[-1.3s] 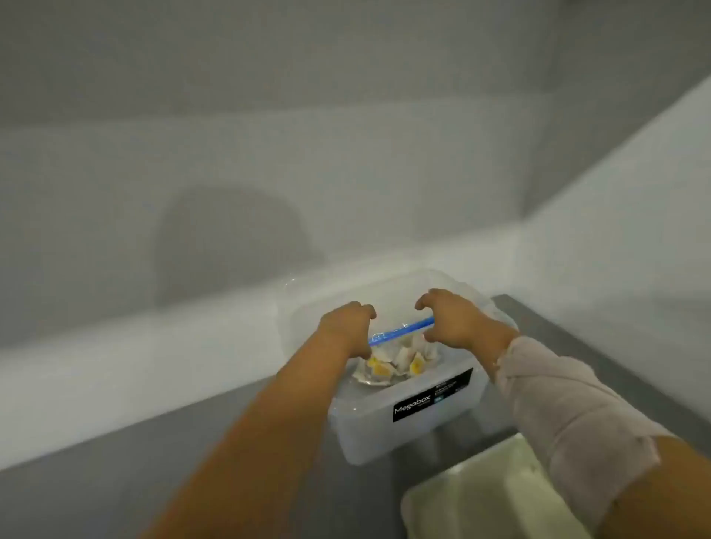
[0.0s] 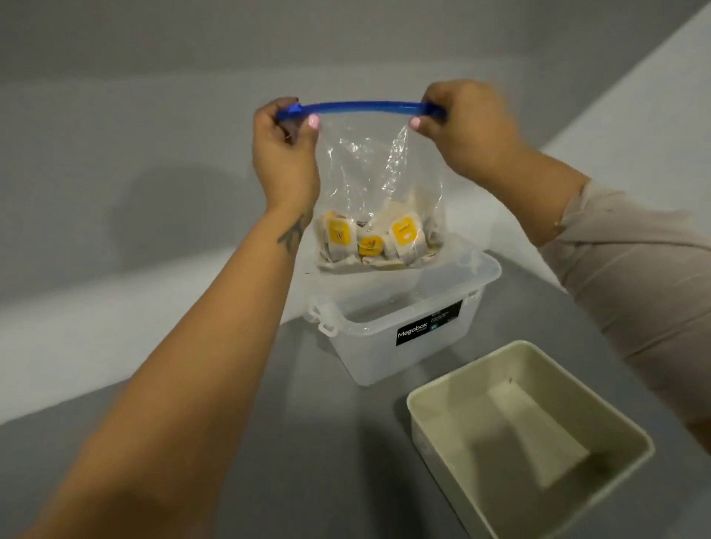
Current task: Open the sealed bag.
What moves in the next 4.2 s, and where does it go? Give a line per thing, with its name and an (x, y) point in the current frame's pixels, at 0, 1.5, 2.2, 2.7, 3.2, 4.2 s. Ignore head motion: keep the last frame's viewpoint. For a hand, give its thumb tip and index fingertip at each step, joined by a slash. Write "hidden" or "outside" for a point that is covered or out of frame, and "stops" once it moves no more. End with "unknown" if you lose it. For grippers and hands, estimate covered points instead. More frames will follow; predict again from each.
clear zip bag with blue seal: (375, 194) (352, 452) (360, 441) (356, 435) (358, 434) (357, 454)
left hand: (312, 122)/(295, 107) (310, 351)/(316, 343) (325, 328)/(330, 331) (313, 323)/(321, 326) (308, 315)/(292, 331) (308, 374)/(312, 372)
right hand: (411, 110)/(422, 107) (302, 345)/(325, 343) (367, 378)/(381, 386) (422, 444)/(442, 444) (350, 377)/(374, 383) (395, 382)/(396, 381)

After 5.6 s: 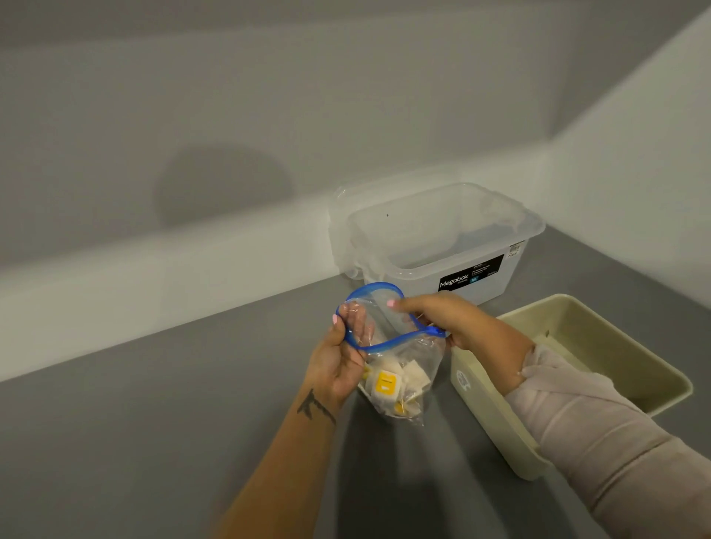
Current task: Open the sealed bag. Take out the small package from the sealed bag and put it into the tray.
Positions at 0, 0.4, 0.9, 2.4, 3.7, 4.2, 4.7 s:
clear zip bag with blue seal: (391, 358) (396, 368) (393, 370) (405, 397) (390, 406) (392, 392) (396, 392)
left hand: (340, 317)/(356, 310) (338, 338)/(358, 342) (381, 314)/(376, 335) (388, 321)/(395, 330) (377, 342)/(363, 323) (358, 369)/(368, 317) (380, 388)/(366, 322)
right hand: (390, 303)/(406, 322) (412, 302)/(414, 320) (392, 307)/(403, 329) (423, 327)/(415, 330) (407, 339)/(403, 331) (436, 337)/(406, 311) (411, 384)/(414, 317)

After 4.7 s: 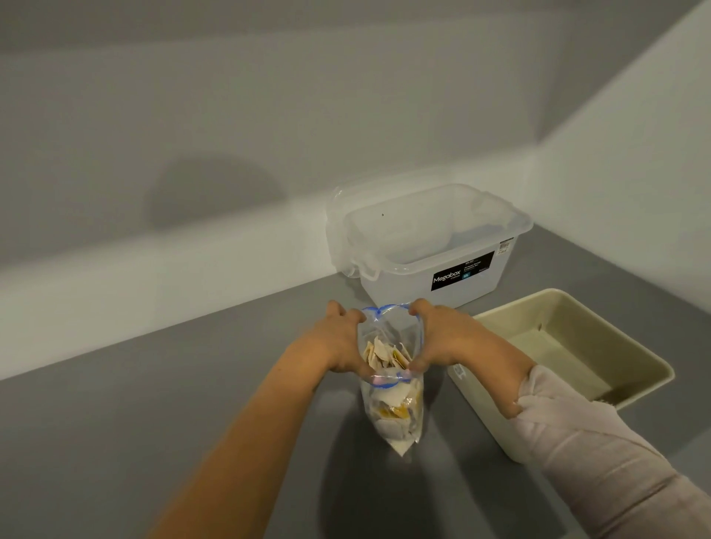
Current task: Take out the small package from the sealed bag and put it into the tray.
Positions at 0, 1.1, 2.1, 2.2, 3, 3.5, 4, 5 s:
clear zip bag with blue seal: (392, 380) (389, 376) (368, 351) (368, 351) (370, 359) (379, 387) (371, 383) (362, 382)
left hand: (377, 376)/(363, 315) (365, 320)/(375, 332) (348, 306)/(339, 328) (351, 306)/(337, 333) (323, 320)/(337, 325) (346, 321)/(353, 334) (369, 317)/(360, 333) (361, 338)/(366, 351)
right hand: (407, 372)/(409, 310) (401, 325)/(394, 332) (400, 360)/(403, 363) (404, 332)/(422, 322) (400, 331)/(396, 341) (376, 338)/(372, 330) (394, 349)/(392, 346) (376, 335)/(386, 318)

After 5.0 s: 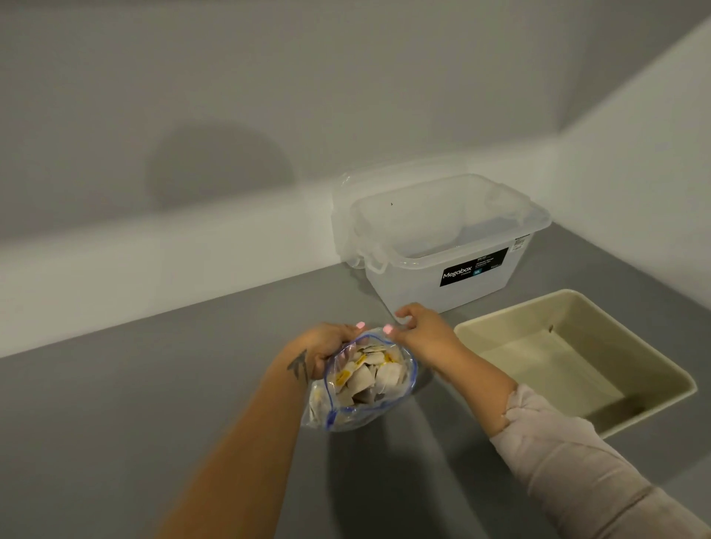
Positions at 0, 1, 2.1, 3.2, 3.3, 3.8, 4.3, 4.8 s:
clear zip bag with blue seal: (364, 380) (371, 366) (357, 370) (363, 389) (364, 384) (358, 378) (364, 388) (368, 391)
left hand: (365, 334)/(369, 348) (329, 336)/(327, 355) (332, 348)/(331, 354) (327, 348)/(330, 348) (328, 342)/(333, 345) (318, 333)/(315, 323) (333, 351)/(325, 344) (344, 359)/(347, 351)
right hand: (381, 333)/(392, 314) (406, 335)/(405, 347) (387, 376)/(385, 385) (379, 335)/(387, 345) (385, 335)/(388, 347) (392, 347)/(382, 352) (381, 362)/(389, 345) (388, 367)/(379, 364)

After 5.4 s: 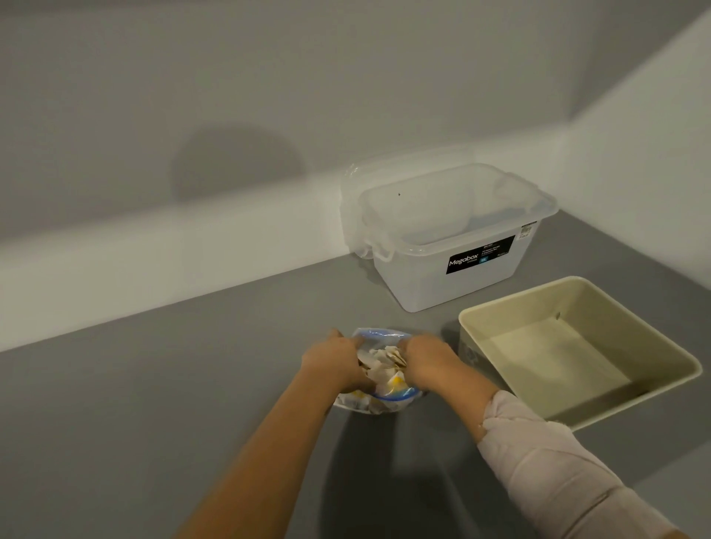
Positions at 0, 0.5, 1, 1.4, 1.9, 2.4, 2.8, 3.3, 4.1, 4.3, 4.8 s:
clear zip bag with blue seal: (381, 372) (381, 365) (385, 362) (387, 354) (386, 355) (399, 357) (390, 352) stops
tea bag with yellow tag: hidden hidden hidden hidden hidden (391, 313) (390, 292) (461, 264) (478, 337) (477, 337) (476, 343)
left hand: (379, 385)/(366, 335) (371, 359)/(352, 326) (376, 386)/(361, 323) (377, 353)/(364, 309) (370, 329)/(366, 301) (399, 338)/(386, 295) (392, 299)/(393, 297) (464, 281)/(454, 279) (494, 354)/(477, 333) (495, 355)/(475, 332) (495, 354)/(471, 330)
right hand: (403, 369)/(402, 351) (396, 378)/(391, 339) (397, 375)/(405, 333) (407, 329)/(405, 325) (397, 334)/(410, 328) (385, 298)/(393, 299) (409, 258)/(398, 278) (460, 282)/(457, 283) (484, 334)/(482, 344) (481, 336)/(483, 345) (481, 333)/(486, 341)

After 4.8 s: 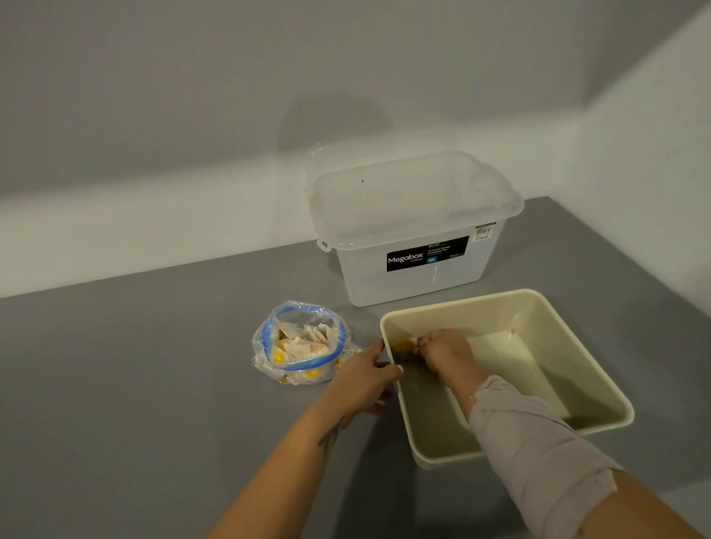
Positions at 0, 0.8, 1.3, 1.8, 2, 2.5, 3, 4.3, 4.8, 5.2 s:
tea bag with yellow tag: hidden hidden hidden (299, 300) (297, 299) (286, 283) (350, 279) (408, 302) (458, 309) (463, 336)
tea bag with yellow tag: hidden hidden hidden hidden hidden (316, 295) (391, 282) (432, 344) stops
left hand: (402, 364)/(392, 335) (378, 346)/(370, 324) (270, 329)/(296, 316) (294, 289)/(295, 286) (292, 288)/(297, 283) (288, 275)/(295, 272) (354, 271)/(346, 250) (409, 294)/(400, 276) (452, 295)/(450, 283) (410, 305)/(425, 299)
right hand: (420, 338)/(423, 347) (431, 339)/(439, 340) (414, 279)/(418, 282) (324, 313)/(319, 314) (314, 318)/(329, 317) (319, 287)/(324, 289) (389, 283)/(397, 278) (439, 338)/(443, 333) (460, 324)/(472, 323) (466, 344)/(478, 343)

